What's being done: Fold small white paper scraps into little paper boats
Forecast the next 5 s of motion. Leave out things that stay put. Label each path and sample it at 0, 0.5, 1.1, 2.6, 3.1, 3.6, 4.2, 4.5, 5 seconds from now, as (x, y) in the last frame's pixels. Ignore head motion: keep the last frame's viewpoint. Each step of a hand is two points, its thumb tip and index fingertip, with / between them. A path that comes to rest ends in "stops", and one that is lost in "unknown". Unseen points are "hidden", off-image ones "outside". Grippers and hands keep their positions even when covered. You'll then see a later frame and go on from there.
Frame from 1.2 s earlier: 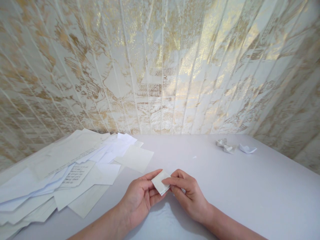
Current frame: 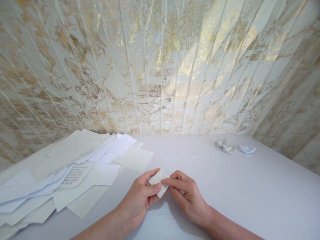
small folded white paper: (159, 182) (162, 185) (167, 201) (165, 193) (166, 190) (168, 191) (163, 185) (164, 182) (164, 186)
left hand: (163, 185)/(158, 170) (168, 188)/(157, 165) (169, 204)/(166, 172) (166, 183)/(159, 192) (172, 190)/(165, 192) (169, 184)/(167, 193) (165, 184)/(167, 186) (164, 179)/(167, 182) (166, 184)/(165, 190)
right hand: (171, 186)/(159, 183) (164, 187)/(165, 186) (160, 192)/(168, 197) (164, 186)/(171, 194) (166, 182)/(169, 191) (173, 172)/(171, 190) (169, 182)/(171, 191) (168, 181)/(173, 190) (169, 179)/(174, 189)

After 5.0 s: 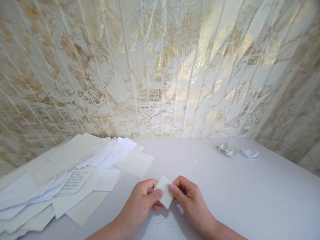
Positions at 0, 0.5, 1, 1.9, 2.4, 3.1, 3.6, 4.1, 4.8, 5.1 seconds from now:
small folded white paper: (165, 192) (169, 211) (169, 216) (169, 200) (170, 204) (170, 204) (166, 185) (166, 186) (166, 187) (165, 189)
left hand: (167, 189)/(166, 196) (172, 196)/(166, 212) (170, 197)/(166, 214) (162, 190)/(169, 182) (162, 194)/(169, 190) (161, 195)/(173, 197) (160, 187)/(164, 184) (162, 186)/(162, 187) (163, 183)/(157, 190) (162, 183)/(156, 191)
right hand: (170, 184)/(175, 195) (165, 190)/(174, 201) (165, 191)/(173, 207) (167, 187)/(172, 198) (165, 191)/(172, 200) (166, 187)/(170, 195) (167, 193)/(160, 181) (169, 185)/(167, 188) (168, 181)/(175, 190) (167, 181)/(174, 191)

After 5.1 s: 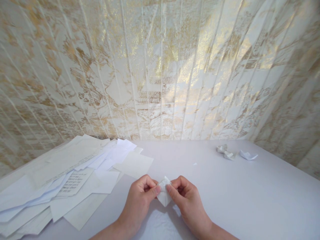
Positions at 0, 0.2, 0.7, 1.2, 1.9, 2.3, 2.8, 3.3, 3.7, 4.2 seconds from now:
small folded white paper: (165, 191) (164, 192) (166, 190) (165, 190) (165, 191) (164, 193) (163, 193) (167, 202) (169, 202) (167, 204)
left hand: (161, 186)/(155, 194) (162, 185)/(154, 193) (161, 184)/(155, 191) (161, 185)/(155, 193) (162, 185)/(157, 188) (167, 188)/(166, 191) (164, 189)/(162, 190) (168, 196)/(160, 184) (166, 193)/(161, 184) (171, 199)/(165, 191)
right hand: (167, 184)/(173, 193) (166, 186)/(172, 195) (168, 183)/(174, 192) (168, 183)/(174, 192) (168, 184)/(174, 194) (167, 185)/(173, 195) (168, 186)/(174, 191) (165, 189)/(170, 200) (168, 187)/(175, 198) (165, 191)/(172, 203)

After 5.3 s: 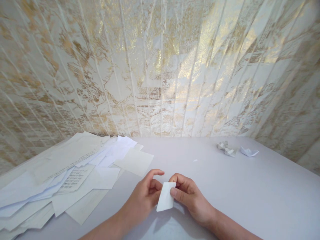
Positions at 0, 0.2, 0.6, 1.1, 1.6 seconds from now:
small folded white paper: (166, 197) (167, 200) (164, 194) (165, 181) (165, 178)
left hand: (167, 191)/(166, 174) (160, 192)/(171, 186) (161, 188)/(170, 185) (162, 183)/(163, 178) (163, 180)/(160, 185)
right hand: (172, 190)/(171, 193) (169, 189)/(171, 186) (168, 186)/(168, 177) (167, 184)/(167, 181) (169, 176)/(172, 184)

